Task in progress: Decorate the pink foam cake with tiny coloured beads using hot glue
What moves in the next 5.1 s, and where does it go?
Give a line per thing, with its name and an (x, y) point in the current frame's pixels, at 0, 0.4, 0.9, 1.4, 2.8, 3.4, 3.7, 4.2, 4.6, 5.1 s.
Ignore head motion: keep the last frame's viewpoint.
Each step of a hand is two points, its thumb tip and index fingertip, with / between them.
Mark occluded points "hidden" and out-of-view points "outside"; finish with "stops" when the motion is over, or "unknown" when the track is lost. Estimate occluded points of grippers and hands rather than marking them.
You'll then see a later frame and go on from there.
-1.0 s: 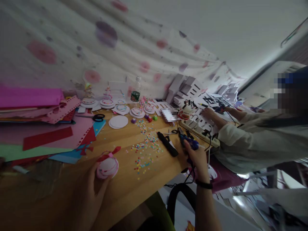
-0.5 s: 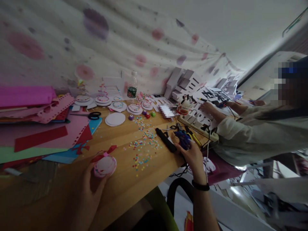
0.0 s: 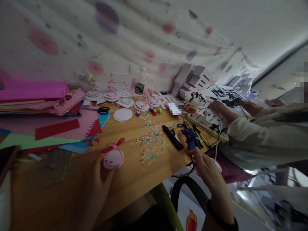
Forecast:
blue-purple tweezers: (151, 157) (154, 155) (158, 157) (158, 156) (151, 174) (147, 199) (152, 204) (151, 206) (153, 209) (157, 211)
right hand: (194, 148)/(185, 156) (159, 156)/(159, 161) (154, 158)/(152, 157) (153, 155)/(153, 159) (146, 181)/(143, 174) (144, 214)/(139, 201) (151, 218)/(142, 207) (155, 220)/(142, 216) (159, 221)/(153, 230) (165, 218)/(159, 227)

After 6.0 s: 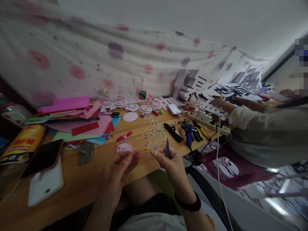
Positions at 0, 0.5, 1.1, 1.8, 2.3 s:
blue-purple tweezers: (167, 148) (161, 144) (152, 139) (149, 138) (152, 131)
left hand: (133, 153)/(132, 154) (148, 157)/(148, 156) (145, 152)/(144, 151) (135, 147)/(138, 157) unknown
right hand: (150, 151)/(154, 157) (150, 148)/(152, 156) (141, 142)/(145, 151) (139, 138)/(141, 147) (150, 136)/(151, 143)

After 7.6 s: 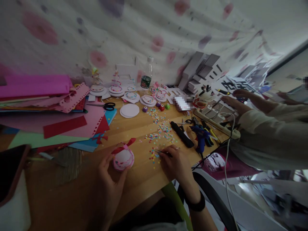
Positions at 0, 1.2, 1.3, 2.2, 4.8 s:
blue-purple tweezers: (163, 153) (167, 153) (165, 153) (144, 163) (160, 155)
right hand: (162, 153)/(161, 153) (164, 152)/(163, 154) (164, 152)/(162, 156) (139, 162)/(136, 165) (198, 136)/(200, 140)

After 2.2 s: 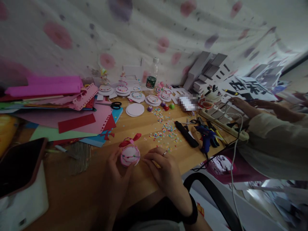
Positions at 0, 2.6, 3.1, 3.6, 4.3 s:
blue hot glue gun: (206, 137) (209, 133) (190, 144) (161, 160) (160, 159)
blue-purple tweezers: (148, 160) (164, 153) stops
right hand: (144, 157)/(141, 161) (203, 136)/(204, 141) unknown

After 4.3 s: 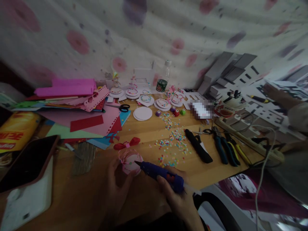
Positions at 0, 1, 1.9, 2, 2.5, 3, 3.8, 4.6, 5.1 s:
blue hot glue gun: (163, 175) (165, 179) (226, 152) (223, 154) stops
blue-purple tweezers: (168, 163) (168, 163) (168, 163) (168, 163) (168, 163) (172, 165) (173, 168) (172, 169) (160, 168)
right hand: (158, 176)/(159, 182) (161, 178)/(162, 182) (218, 157)/(222, 164) (222, 170)/(227, 177) (202, 180)/(197, 187) (181, 173)/(174, 172) (170, 167)/(167, 173) (170, 169)/(167, 171) (159, 172)/(159, 172)

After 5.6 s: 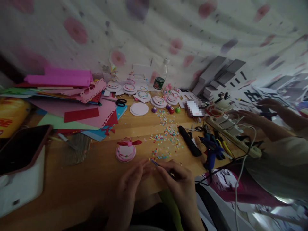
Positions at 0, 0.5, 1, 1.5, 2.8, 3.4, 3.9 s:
blue-purple tweezers: (159, 166) (169, 172) (168, 174) (167, 177) (159, 172) (156, 171) (155, 171)
tiny yellow bead: (150, 160) hidden hidden hidden hidden (147, 164) (146, 165)
right hand: (158, 166)/(156, 168) (164, 169)/(162, 170) (166, 172)/(163, 173) (163, 176)/(161, 177) (160, 175)/(158, 177) (158, 174)/(156, 176) (157, 173)/(154, 176)

